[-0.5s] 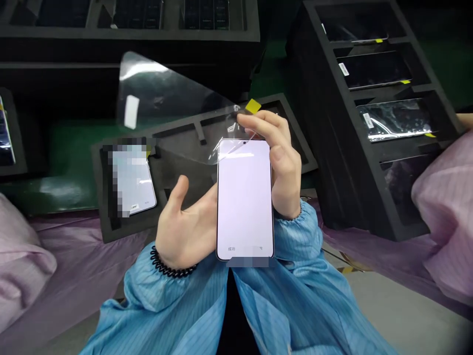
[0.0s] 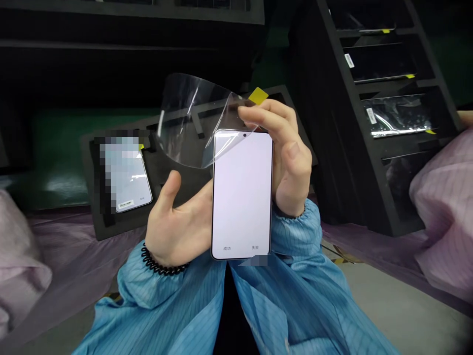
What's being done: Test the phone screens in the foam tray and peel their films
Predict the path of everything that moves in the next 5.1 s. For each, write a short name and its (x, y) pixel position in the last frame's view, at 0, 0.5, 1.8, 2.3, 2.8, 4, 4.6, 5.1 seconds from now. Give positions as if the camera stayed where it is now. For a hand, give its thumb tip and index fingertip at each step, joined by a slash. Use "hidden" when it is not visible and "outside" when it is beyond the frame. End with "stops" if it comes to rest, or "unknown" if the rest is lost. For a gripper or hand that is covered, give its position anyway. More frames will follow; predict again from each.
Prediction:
smartphone with pale pink-white screen: (242, 194) (235, 196) (234, 199) (228, 189) (176, 162) (185, 154) stops
smartphone with blue-white screen: (127, 176) (127, 176) (127, 176) (127, 176) (127, 176) (182, 199) (213, 197) (223, 211)
clear screen film with yellow tab: (205, 118) (193, 109) (204, 124) (201, 129) (176, 162) (185, 154) stops
clear screen film with yellow tab: (127, 176) (127, 176) (127, 176) (127, 176) (127, 176) (182, 199) (213, 197) (222, 212)
left hand: (179, 163)/(237, 167) (170, 167)/(229, 168) (168, 165)/(228, 168) (170, 158)/(225, 160) (140, 148)/(172, 139) (117, 175)/(215, 162) (182, 185)/(229, 187) (183, 205)/(222, 203)
right hand: (268, 137)/(236, 112) (261, 160)/(232, 122) (253, 136)/(232, 119) (248, 121)/(225, 134) (275, 143)/(258, 153) (231, 154)/(222, 154) (234, 178)/(240, 192) (239, 259)/(244, 242)

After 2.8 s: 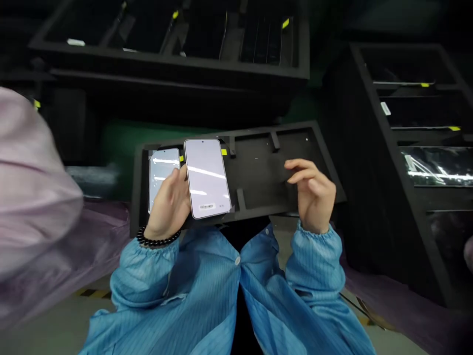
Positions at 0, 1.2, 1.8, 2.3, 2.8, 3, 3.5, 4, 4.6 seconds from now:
smartphone with pale pink-white screen: (208, 178) (215, 171) stops
smartphone with blue-white screen: (162, 175) (216, 217) (240, 219) (245, 234) (247, 231) (248, 229) (256, 225) (257, 224) (250, 215)
clear screen film with yellow tab: (208, 178) (215, 171) stops
clear screen film with yellow tab: (162, 175) (216, 217) (242, 219) (248, 236) (248, 231) (252, 234) (231, 180) (225, 169) (245, 212)
left hand: (186, 165)/(208, 159) (178, 191)/(248, 188) (217, 204)/(257, 213) (213, 222)/(249, 227) unknown
right hand: (306, 178)/(289, 185) (264, 182)/(254, 181) (270, 208)/(271, 221) (284, 295)/(276, 275) (275, 269)/(277, 265) (272, 211)/(270, 224) (296, 181)/(265, 172) (285, 169)/(255, 162) (306, 159)/(267, 173)

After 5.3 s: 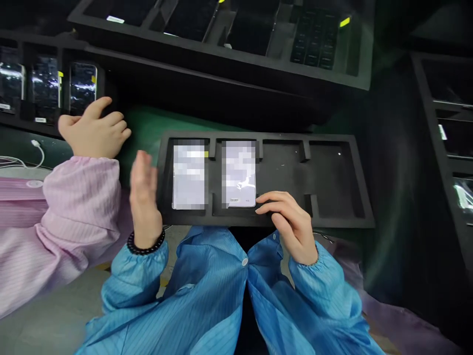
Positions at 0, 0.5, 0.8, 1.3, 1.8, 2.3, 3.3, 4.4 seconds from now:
left hand: (140, 180)/(151, 155) (172, 234)/(173, 199) (171, 233)/(174, 199) (167, 235)/(160, 199) (165, 235)/(154, 205) (169, 234)/(164, 202) (168, 236)/(160, 201) (192, 181)/(200, 172)
right hand: (273, 212)/(258, 214) (237, 220)/(231, 199) (237, 219)/(231, 197) (237, 219)/(231, 195) (238, 222)/(232, 194) (237, 221)/(231, 195) (237, 221)/(232, 192) (266, 177)/(256, 181)

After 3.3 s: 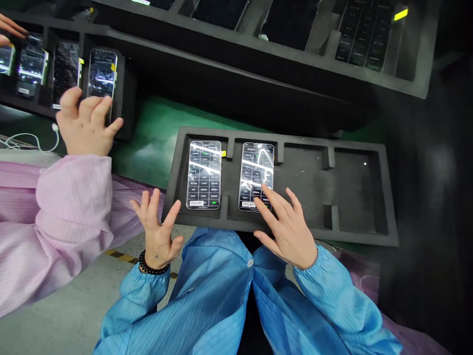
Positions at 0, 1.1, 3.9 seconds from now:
black foam tray with two phones: (282, 184) (282, 184) outside
left hand: (182, 238)/(176, 203) (209, 184)/(217, 173) (169, 148)/(175, 149)
right hand: (253, 229)/(249, 199) (287, 185)/(275, 188) unknown

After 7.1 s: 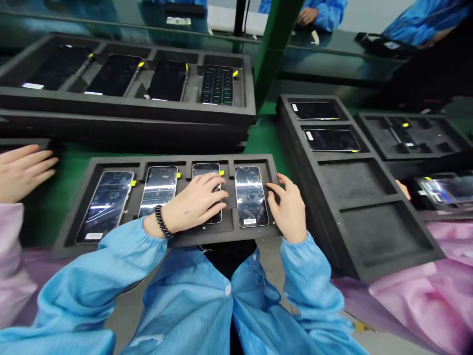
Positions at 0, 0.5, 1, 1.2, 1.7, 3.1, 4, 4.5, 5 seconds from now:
left hand: (223, 204)/(225, 202) (215, 205)/(220, 196) (214, 201)/(219, 195) (207, 196)/(220, 179) (183, 200)/(191, 176) (190, 196)/(203, 169) (194, 191)/(204, 168) (193, 179)/(199, 162) (190, 177)/(194, 167)
right hand: (272, 193)/(266, 186) (274, 203)/(261, 197) (273, 204)/(258, 198) (271, 200)/(264, 187) (264, 203)/(261, 187) (255, 198)/(249, 184) (252, 193)/(247, 178) (266, 183)/(261, 169) (252, 181)/(246, 170)

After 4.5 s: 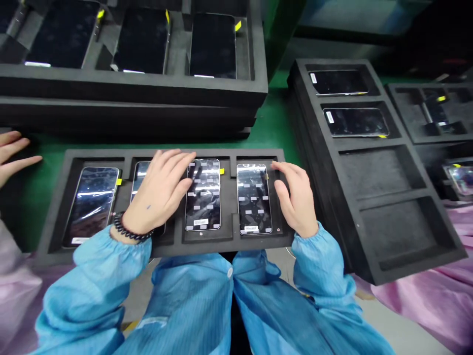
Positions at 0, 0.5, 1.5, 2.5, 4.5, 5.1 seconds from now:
left hand: (190, 180)/(195, 156) (185, 177)/(191, 161) (197, 178)/(205, 159) (175, 201)/(188, 184) (167, 223)/(186, 206) (187, 217)/(193, 191)
right hand: (276, 180)/(270, 162) (258, 178)/(251, 163) (266, 182)/(262, 166) (267, 197)/(259, 185) (274, 200)/(264, 194) (255, 212)/(247, 195)

